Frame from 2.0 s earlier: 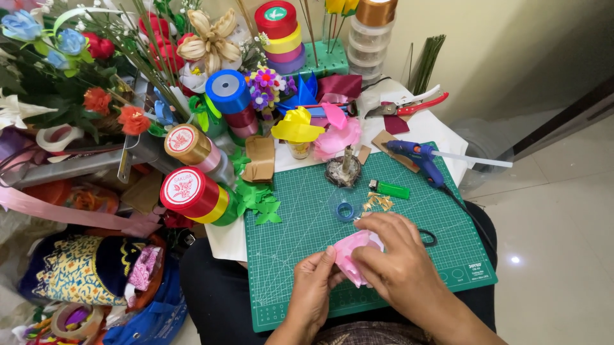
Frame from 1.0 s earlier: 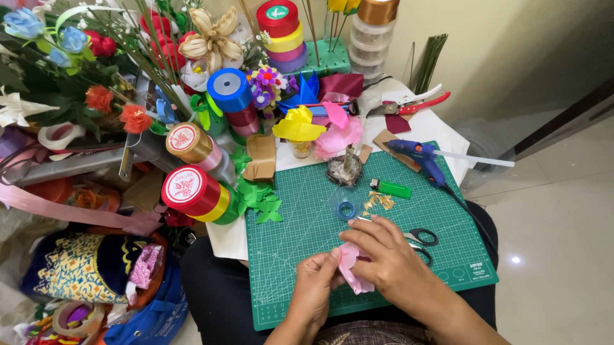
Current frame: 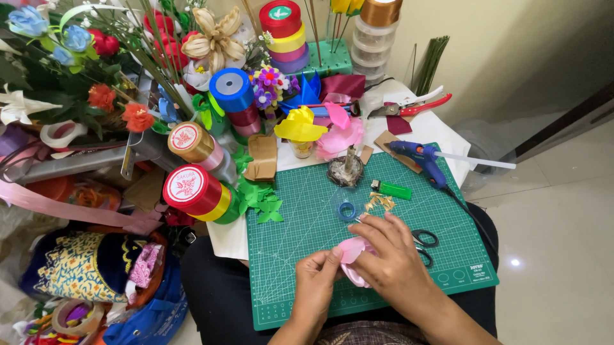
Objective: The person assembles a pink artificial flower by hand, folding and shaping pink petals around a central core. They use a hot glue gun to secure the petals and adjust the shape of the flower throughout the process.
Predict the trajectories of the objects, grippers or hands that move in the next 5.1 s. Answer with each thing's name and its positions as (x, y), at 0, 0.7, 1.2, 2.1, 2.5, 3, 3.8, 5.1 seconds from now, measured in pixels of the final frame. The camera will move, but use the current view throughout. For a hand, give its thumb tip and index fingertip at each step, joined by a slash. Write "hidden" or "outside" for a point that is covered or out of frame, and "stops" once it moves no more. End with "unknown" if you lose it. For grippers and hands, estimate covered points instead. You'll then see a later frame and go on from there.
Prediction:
pink fabric flower: (353, 261) (360, 256) (358, 254) (345, 234) (347, 233) (348, 235) (354, 240) (350, 240)
left hand: (340, 250)/(349, 258) (346, 254)/(353, 254) (339, 250)/(349, 255) (328, 247)/(338, 248) (337, 251)/(347, 244) (336, 253)/(347, 246) (334, 250)/(345, 254) (330, 249)/(336, 252)
right hand: (345, 262)/(355, 256) (370, 242)/(371, 263) (360, 262)/(360, 259) (364, 253)/(363, 250) (358, 247)/(357, 240) (356, 254)/(352, 242) (361, 254)/(354, 250) (362, 256)/(354, 247)

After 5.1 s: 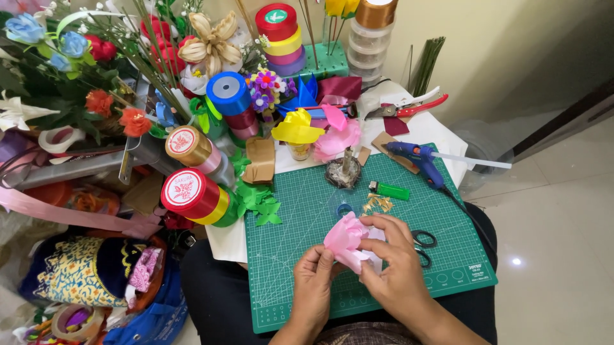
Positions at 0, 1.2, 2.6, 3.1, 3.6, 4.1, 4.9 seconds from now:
pink fabric flower: (348, 241) (349, 246) (326, 264) (329, 269) (330, 272) (337, 258) (350, 249)
left hand: (329, 251)/(334, 253) (327, 248)/(341, 252) (305, 242)/(334, 247) (314, 241)/(334, 250) (314, 242)/(334, 253) (305, 246)/(346, 238) (342, 258)/(338, 227)
right hand: (360, 258)/(353, 249) (353, 254)/(354, 260) (335, 290)/(333, 284) (341, 286)/(337, 276) (341, 288)/(336, 273) (342, 282)/(342, 255) (364, 254)/(366, 235)

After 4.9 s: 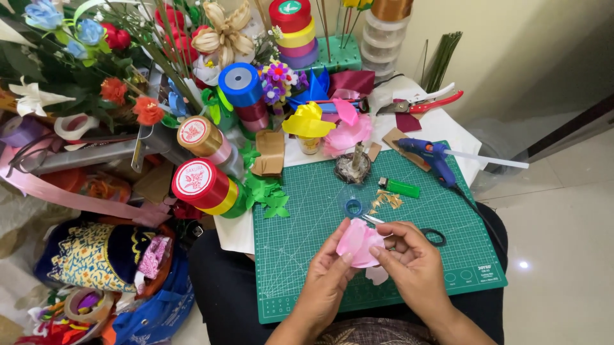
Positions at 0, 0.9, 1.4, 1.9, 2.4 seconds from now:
pink fabric flower: (360, 244) (352, 231) (359, 230) (360, 232) (366, 234)
left hand: (352, 253)/(348, 221) (336, 251)/(326, 243) (353, 248)/(358, 250) (347, 247)/(358, 245) (351, 250)/(364, 246)
right hand: (374, 250)/(377, 230) (363, 249)/(366, 255) (360, 253)/(369, 265) (364, 253)/(363, 254) (365, 261)/(376, 245)

